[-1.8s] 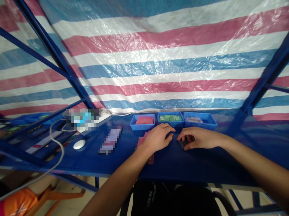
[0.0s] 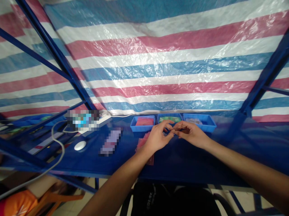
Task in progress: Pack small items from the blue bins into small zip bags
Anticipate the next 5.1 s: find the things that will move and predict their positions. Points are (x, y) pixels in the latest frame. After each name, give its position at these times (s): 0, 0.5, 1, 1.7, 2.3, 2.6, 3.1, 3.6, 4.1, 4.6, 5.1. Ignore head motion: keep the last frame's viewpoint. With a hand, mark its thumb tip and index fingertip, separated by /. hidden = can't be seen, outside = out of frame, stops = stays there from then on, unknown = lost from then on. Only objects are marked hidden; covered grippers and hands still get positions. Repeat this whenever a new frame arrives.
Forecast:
small clear zip bag: (175, 131) (174, 133) (176, 130) (173, 129) (171, 131) (171, 131) (172, 132) (175, 127) (193, 121) hidden hidden
left hand: (174, 132)/(174, 124) (174, 133)/(177, 124) (178, 135)/(180, 131) (172, 130)/(175, 125) (171, 132)/(175, 131) (171, 132)/(174, 131) (173, 132)/(175, 131) (174, 132)/(175, 122) (171, 137)/(170, 132) (164, 136)/(172, 134) (167, 138)/(171, 134)
right hand: (175, 133)/(175, 131) (177, 133)/(178, 131) (178, 131)/(175, 124) (175, 130)/(174, 133) (174, 133)/(174, 136) (175, 134)/(174, 136) (175, 135)/(176, 138) (178, 127)/(178, 127) (190, 120)/(189, 119) (182, 125)/(181, 126) (182, 126)/(181, 127)

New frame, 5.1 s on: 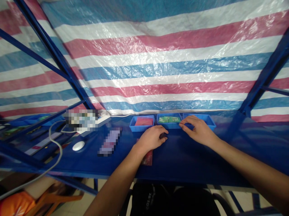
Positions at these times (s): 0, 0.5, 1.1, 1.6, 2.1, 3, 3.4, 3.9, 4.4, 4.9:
small clear zip bag: hidden (166, 128) (174, 132) (174, 128) (174, 128) (174, 130) (177, 129) (175, 128) (176, 128) (176, 130)
left hand: (166, 138)/(170, 134) (165, 130)/(173, 125) (173, 132)/(174, 122) (173, 131)/(173, 128) (172, 130)/(171, 125) (173, 135)/(175, 129) (175, 134)/(175, 127) (175, 132)/(173, 124) (174, 132)/(173, 123) (175, 132)/(178, 128)
right hand: (181, 125)/(180, 126) (181, 126)/(180, 127) (175, 131)/(173, 129) (176, 128)/(174, 128) (175, 130)/(175, 127) (174, 135)/(177, 132) (176, 134)/(178, 130) (175, 133)/(178, 130) (176, 132)/(178, 128) (178, 131)/(177, 126)

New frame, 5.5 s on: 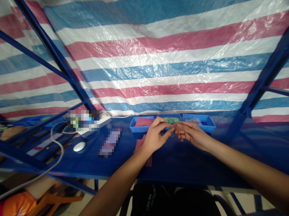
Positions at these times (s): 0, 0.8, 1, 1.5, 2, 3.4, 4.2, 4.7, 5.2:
left hand: (173, 130)/(174, 127) (172, 131)/(175, 128) (169, 126)/(169, 123) (161, 120)/(162, 115) (174, 132)/(173, 122) (173, 133)/(175, 127) (174, 132)/(170, 124) (173, 132)/(170, 125) (176, 134)/(175, 125)
right hand: (178, 127)/(174, 127) (177, 126)/(180, 130) (178, 124)/(176, 127) (173, 132)/(172, 131) (181, 125)/(179, 124) (178, 131)/(175, 127) (177, 129)/(177, 126) (176, 132)/(175, 127) (175, 136)/(175, 129)

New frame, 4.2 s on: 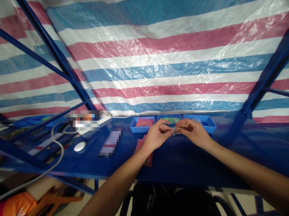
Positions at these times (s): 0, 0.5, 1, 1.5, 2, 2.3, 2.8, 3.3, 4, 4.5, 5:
small clear zip bag: (175, 130) (174, 129) (176, 132) (177, 132) (176, 132) (176, 127) (177, 126) (192, 122) hidden hidden hidden
left hand: (175, 132)/(171, 125) (173, 132)/(171, 125) (177, 134)/(176, 126) (176, 133)/(176, 124) (177, 138)/(180, 130) (173, 132)/(176, 132) (172, 130)/(173, 122) (167, 140)/(167, 130) (165, 139)/(168, 135) (161, 136)/(170, 132) (161, 139)/(171, 133)
right hand: (177, 130)/(177, 126) (176, 133)/(176, 127) (176, 136)/(176, 129) (177, 134)/(176, 130) (179, 129)/(176, 125) (178, 127)/(174, 127) (179, 127)/(179, 127) (192, 119)/(193, 114) (188, 121)/(188, 117) (185, 123)/(184, 120) (182, 126)/(181, 124)

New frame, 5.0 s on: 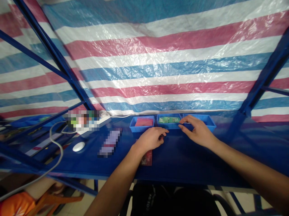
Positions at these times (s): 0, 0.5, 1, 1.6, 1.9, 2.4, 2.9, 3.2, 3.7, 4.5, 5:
small clear zip bag: hidden (170, 127) (173, 131) (175, 133) (177, 134) (176, 134) (174, 132) (175, 131) (189, 121) (195, 121) hidden
pink zip bag: (140, 142) (140, 142) (140, 142) (140, 142) (140, 142) (140, 142) (140, 142) (140, 142) (140, 142) (152, 144) (153, 141)
pink zip bag with small metal parts: (147, 158) (147, 158) (147, 158) (147, 158) (147, 158) (147, 158) (147, 158) (147, 158) (147, 158) (150, 151) (155, 152)
left hand: (160, 139)/(170, 133) (168, 130)/(173, 125) (174, 133)/(173, 123) (175, 133)/(173, 124) (178, 139)/(175, 125) (177, 137)/(175, 126) (175, 134)/(172, 124) (175, 134)/(173, 124) (171, 130)/(170, 122) (159, 148)/(158, 136) (160, 155)/(164, 144)
right hand: (181, 126)/(180, 124) (176, 134)/(173, 129) (174, 134)/(175, 131) (174, 136)/(175, 130) (175, 135)/(175, 129) (175, 134)/(174, 129) (175, 134)/(175, 129) (175, 132)/(175, 128) (190, 119)/(187, 119) (189, 120)/(190, 122) (171, 147)/(165, 142)

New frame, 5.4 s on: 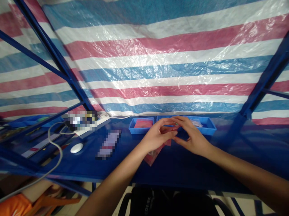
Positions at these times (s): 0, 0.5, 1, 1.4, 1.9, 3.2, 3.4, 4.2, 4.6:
pink zip bag: (168, 134) (173, 125) (169, 132) (168, 129) (169, 129) (169, 129) (172, 129) (173, 132) (167, 128)
left hand: (178, 133)/(176, 122) (169, 125)/(169, 124) (169, 130)/(170, 129) (168, 127)/(168, 125) (167, 128)/(167, 123) (167, 131)/(169, 119) (168, 133)/(171, 119) (176, 142)/(180, 134) (170, 129)/(171, 120)
right hand: (175, 137)/(171, 120) (173, 123)/(174, 124) (173, 133)/(173, 132) (173, 132)/(172, 132) (173, 133)/(172, 132) (172, 132)/(171, 134) (172, 133)/(171, 133) (178, 126)/(175, 120) (179, 126)/(176, 135)

